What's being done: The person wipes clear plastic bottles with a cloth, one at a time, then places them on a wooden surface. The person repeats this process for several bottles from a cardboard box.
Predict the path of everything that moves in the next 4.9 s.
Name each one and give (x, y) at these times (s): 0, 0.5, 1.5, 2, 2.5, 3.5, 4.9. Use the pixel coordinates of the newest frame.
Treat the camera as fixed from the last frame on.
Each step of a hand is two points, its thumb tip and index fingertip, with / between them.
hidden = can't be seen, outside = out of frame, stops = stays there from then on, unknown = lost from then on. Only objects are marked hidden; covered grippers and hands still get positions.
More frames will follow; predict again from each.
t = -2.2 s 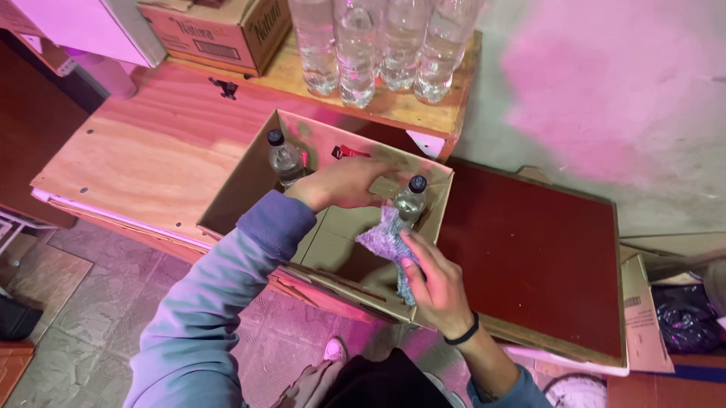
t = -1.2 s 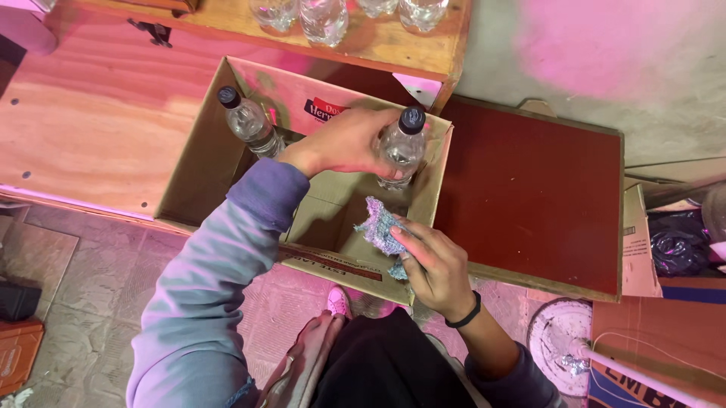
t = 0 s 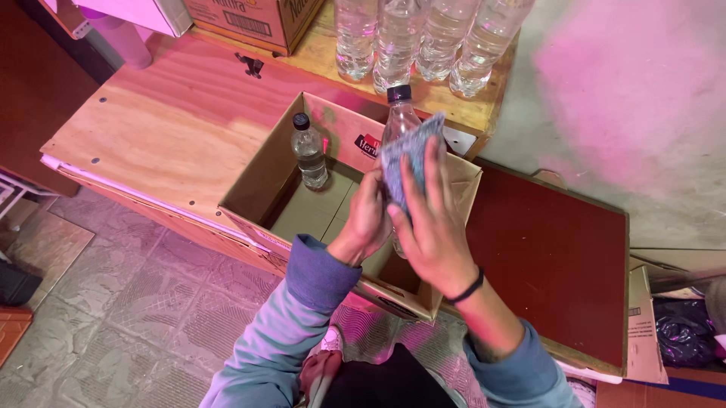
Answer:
clear plastic bottle with black cap: (402, 170) (403, 172) (397, 170) (414, 166) (412, 157) (413, 170) (416, 175)
purple and blue knitted cloth: (408, 162) (421, 164) (412, 159) (421, 171) (420, 189) (415, 225) (411, 240)
left hand: (385, 175)/(400, 164) (404, 172)/(408, 171) (396, 175)/(406, 154) (387, 173)/(400, 151) (402, 177)/(409, 147) (407, 183)/(404, 144) (407, 192)/(398, 144)
right hand: (391, 204)/(400, 157) (405, 204)/(419, 150) (400, 200)/(410, 147) (396, 219)/(407, 168) (400, 231)/(414, 180) (389, 268)/(405, 219) (382, 291)/(397, 238)

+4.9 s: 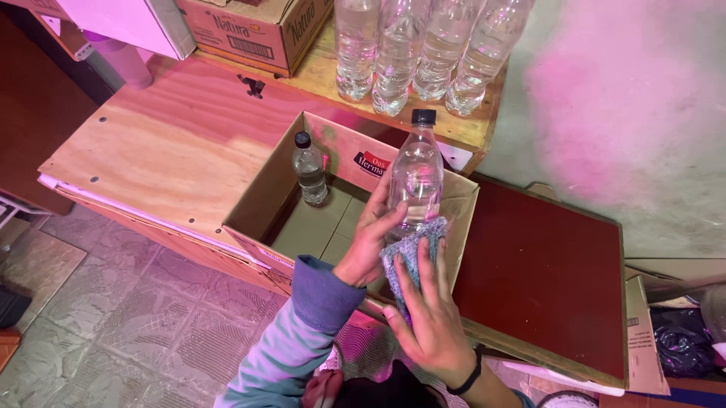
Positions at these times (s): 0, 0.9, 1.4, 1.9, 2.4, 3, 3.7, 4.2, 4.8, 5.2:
clear plastic bottle with black cap: (415, 193) (399, 179) (400, 182) (407, 178) (402, 183) (410, 182) (402, 164) (456, 78) (446, 52) (438, 64)
purple and blue knitted cloth: (412, 256) (408, 177) (411, 174) (419, 221) (407, 242) (422, 222) (418, 180) (424, 229) stops
left hand: (407, 209)/(397, 162) (393, 195)/(394, 170) (387, 201)/(393, 173) (405, 200)/(406, 175) (380, 191)/(401, 168) (411, 204)/(393, 162) (418, 214)/(394, 151) (469, 114)/(433, 45) (454, 85)/(435, 34) (426, 102)/(416, 51)
right hand: (384, 308)/(398, 255) (398, 217)/(406, 163) (393, 211)/(404, 160) (401, 255)/(417, 199) (386, 286)/(401, 232) (393, 262)/(411, 211) (395, 217)/(418, 150) (425, 239)/(431, 209) stops

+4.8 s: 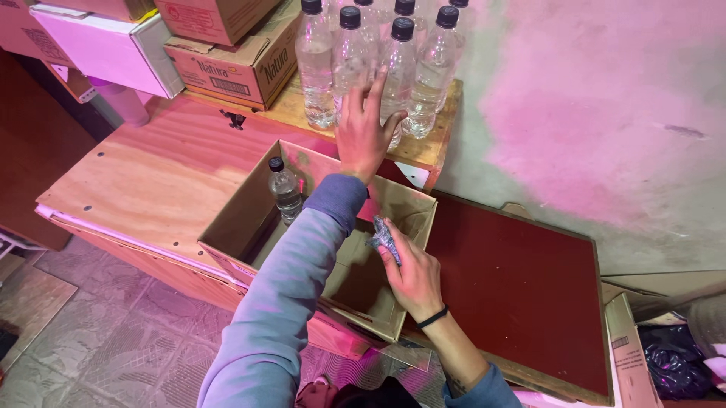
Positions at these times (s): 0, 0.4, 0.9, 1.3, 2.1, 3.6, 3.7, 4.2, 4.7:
clear plastic bottle with black cap: (286, 190) (286, 190) (286, 190) (288, 182) (307, 177) (357, 213) (349, 206) (363, 212) (347, 200)
purple and blue knitted cloth: (385, 238) (384, 240) (381, 226) (381, 215) (418, 202) (359, 175) (353, 204) (361, 172) (361, 250)
left hand: (407, 112)/(382, 71) (380, 127)/(365, 85) (295, 216)/(265, 176) (299, 211)/(277, 166) (293, 171)/(321, 159) (342, 196)/(355, 175) (342, 199)/(348, 178) (356, 212)/(352, 179) (341, 209)/(351, 190)
right hand: (383, 249)/(387, 220) (383, 251)/(388, 222) (388, 230)/(386, 206) (383, 224)/(384, 202) (441, 209)/(443, 185) (356, 201)/(357, 161) (350, 233)/(349, 193) (356, 197)/(351, 160) (358, 283)/(351, 245)

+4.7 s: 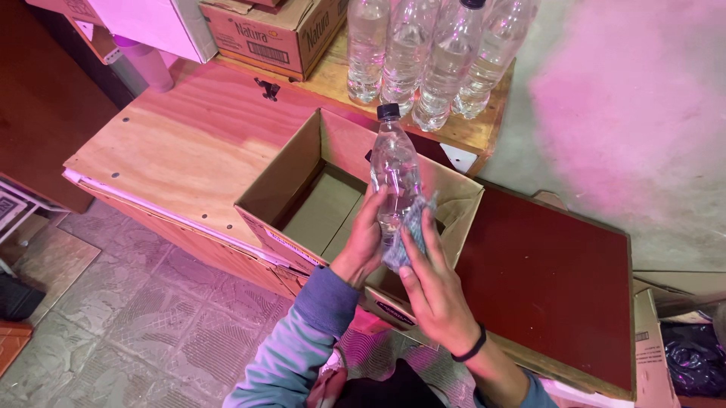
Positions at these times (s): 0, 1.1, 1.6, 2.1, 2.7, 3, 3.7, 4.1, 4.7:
clear plastic bottle with black cap: (396, 181) (382, 169) (380, 185) (406, 193) (406, 203) (394, 178) (392, 182) (384, 192) (402, 192)
purple and blue knitted cloth: (408, 235) (397, 207) (380, 150) (407, 152) (415, 188) (418, 212) (407, 230) (386, 159) (405, 154)
left hand: (386, 189)/(395, 170) (373, 175)/(358, 144) (370, 182)/(376, 160) (381, 192)/(388, 172) (403, 206)/(410, 175) (388, 199)/(395, 174) (385, 194)/(372, 159) (376, 190)/(390, 173) (393, 200)/(388, 167)
right hand: (404, 268)/(399, 229) (385, 243)/(380, 205) (377, 187)/(364, 146) (392, 185)/(386, 145) (409, 221)/(403, 181) (392, 255)/(385, 215) (397, 269)/(391, 232) (378, 196)/(369, 154) (398, 187)/(396, 141)

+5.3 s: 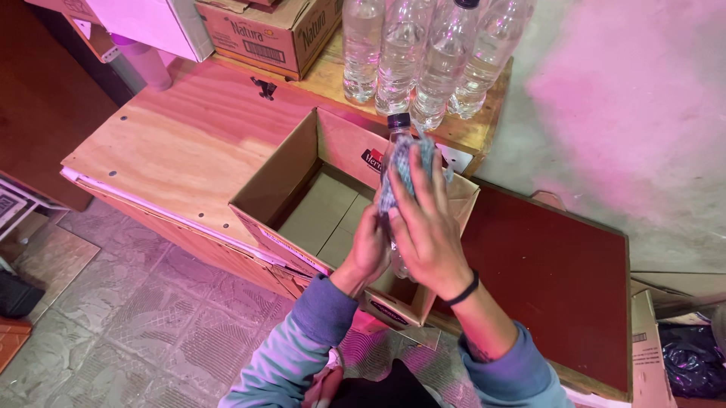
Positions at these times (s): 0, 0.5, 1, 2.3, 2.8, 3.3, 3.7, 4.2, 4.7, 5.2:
clear plastic bottle with black cap: (398, 195) (398, 177) (395, 187) (500, 169) (510, 86) (502, 75) (502, 81) stops
purple and blue knitted cloth: (411, 170) (416, 202) (411, 233) (490, 265) (522, 295) (519, 299) (516, 309) (518, 314) (514, 317) (554, 320)
left hand: (384, 196)/(405, 186) (393, 196)/(384, 159) (395, 203)/(388, 166) (500, 201)/(473, 129) (507, 107)/(490, 53) (499, 101)/(474, 49) (491, 107)/(480, 54) (480, 133)/(464, 120) (475, 130)/(456, 122) (545, 320)/(526, 306)
right hand: (392, 209)/(388, 166) (406, 236)/(403, 197) (403, 272)/(398, 234) (503, 265)/(502, 234) (544, 302)/(541, 269) (541, 302)/(535, 268) (540, 313)/(532, 279) (542, 321)/(533, 285) (536, 324)/(530, 288) (582, 333)/(579, 299)

